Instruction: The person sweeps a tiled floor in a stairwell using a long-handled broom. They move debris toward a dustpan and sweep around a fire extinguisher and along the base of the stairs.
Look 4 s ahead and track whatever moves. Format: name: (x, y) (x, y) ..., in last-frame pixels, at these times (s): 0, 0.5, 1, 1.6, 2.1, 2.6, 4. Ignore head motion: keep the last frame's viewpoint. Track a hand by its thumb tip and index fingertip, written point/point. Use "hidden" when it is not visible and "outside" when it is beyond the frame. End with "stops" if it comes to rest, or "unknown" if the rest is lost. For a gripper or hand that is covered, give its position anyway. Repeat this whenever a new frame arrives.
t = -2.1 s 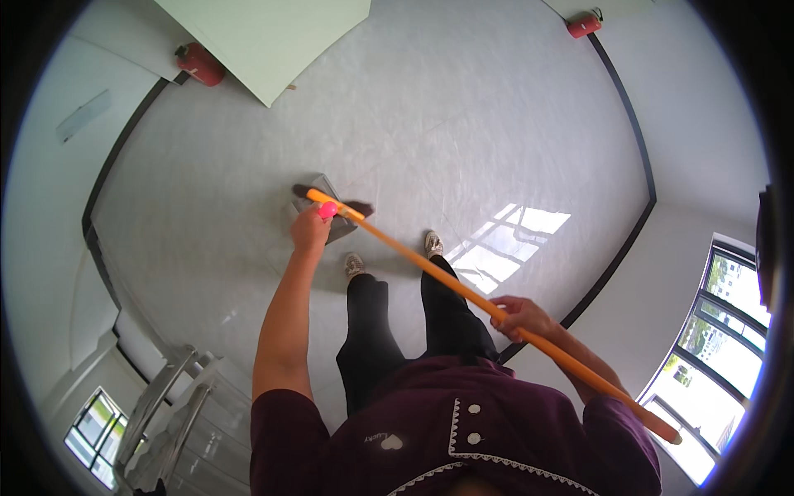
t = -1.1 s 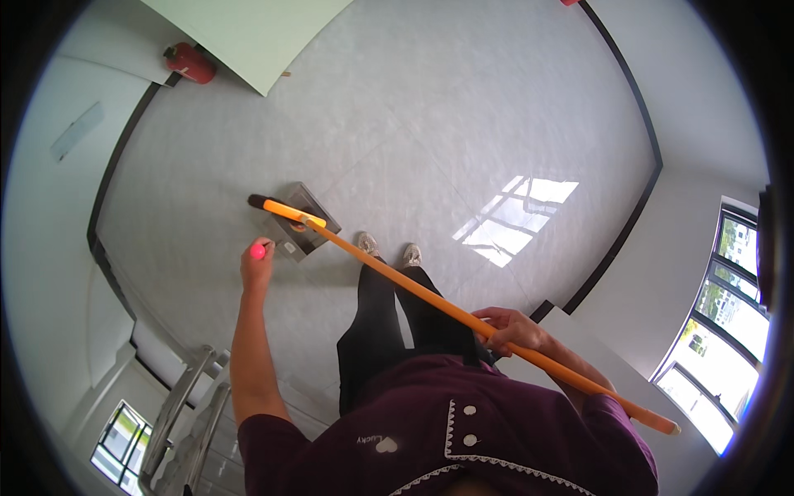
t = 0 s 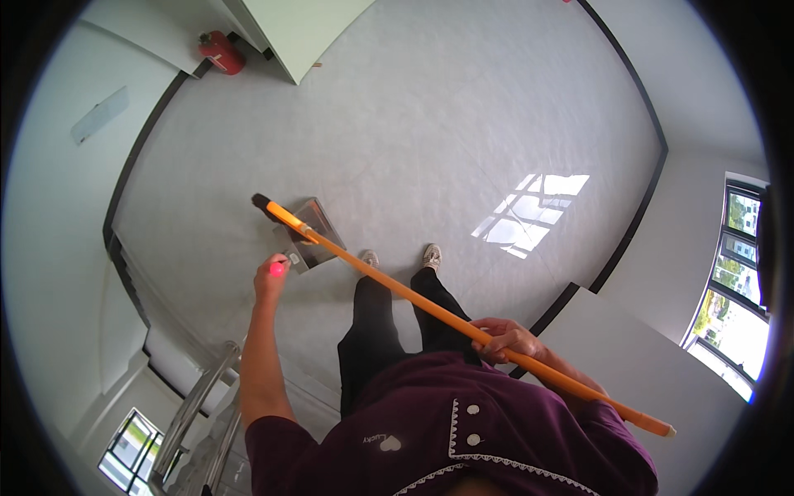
orange long-handled broom: (407, 293) (455, 185) (403, 280) (369, 310) (486, 287) (551, 281) (568, 58)
left hand: (288, 263)/(284, 262) (265, 274)/(261, 273) (268, 277)/(262, 274) (266, 279)/(258, 272) (288, 313)/(275, 301) (328, 298)/(326, 291) (560, 88)/(584, 82)
right hand: (491, 350)/(470, 329) (473, 217)/(472, 196) (476, 348)/(462, 319) (453, 375)/(437, 346) (512, 341)/(510, 316) (563, 337)/(564, 315) (604, 87)/(589, 87)

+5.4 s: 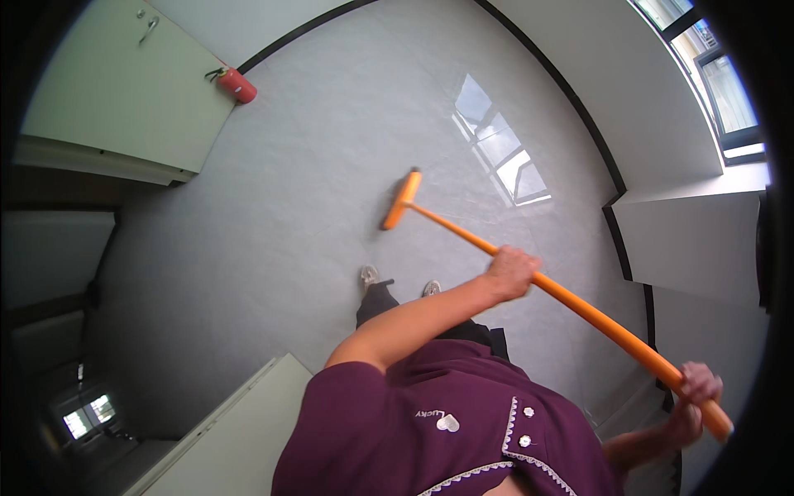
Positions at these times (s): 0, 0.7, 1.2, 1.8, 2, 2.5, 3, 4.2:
orange long-handled broom: (491, 250) (450, 152) (462, 133) (341, 67) (401, 20) (334, 10) (301, 14) outside
left hand: (525, 275)/(527, 273) (491, 202)/(494, 199) (499, 189)/(503, 186) (349, 108)/(351, 95) (451, 70)/(457, 63) (374, 34)/(378, 30) (303, 52)/(305, 46) outside
right hand: (689, 411)/(692, 407) (592, 224)/(596, 217) (690, 298)/(692, 292) (390, 27)/(397, 22) outside outside outside outside

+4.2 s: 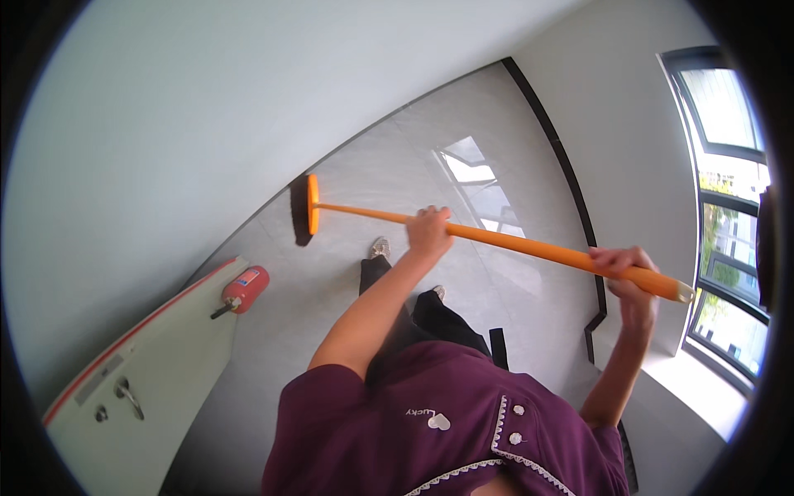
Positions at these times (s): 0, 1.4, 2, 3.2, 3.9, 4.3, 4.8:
orange long-handled broom: (412, 221) (588, 347) (573, 254) (623, 189) (649, 325) (614, 295) (591, 361)
left hand: (443, 229)/(445, 219) (565, 368)/(566, 370) (534, 259)/(538, 256) (585, 181)/(588, 181) (617, 345)/(616, 349) (574, 279)/(573, 277) (556, 365)/(555, 365)
right hand: (615, 283)/(619, 273) (620, 452)/(623, 451) (616, 355)/(620, 351) (664, 254)/(666, 252) (688, 393)/(688, 395) (639, 371)/(641, 371) (604, 449)/(607, 447)

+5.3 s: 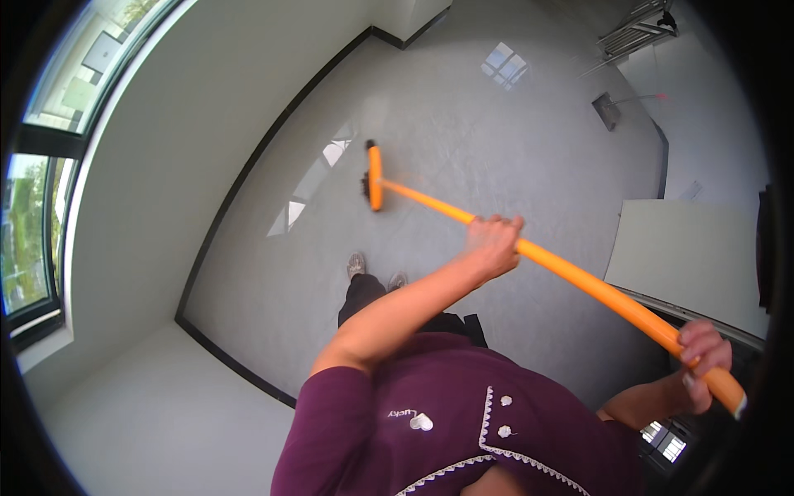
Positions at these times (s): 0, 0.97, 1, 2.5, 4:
orange long-handled broom: (474, 221) (477, 92) (491, 91) (590, 111) (620, 98)
left hand: (507, 246)/(511, 235) (502, 135)/(505, 133) (518, 137)/(521, 135) (552, 127)/(553, 128) (584, 110)/(586, 111)
right hand: (689, 381)/(698, 371) (661, 136)/(661, 124) (675, 145)/(675, 133) (681, 163)/(676, 164) (679, 128)/(680, 126)

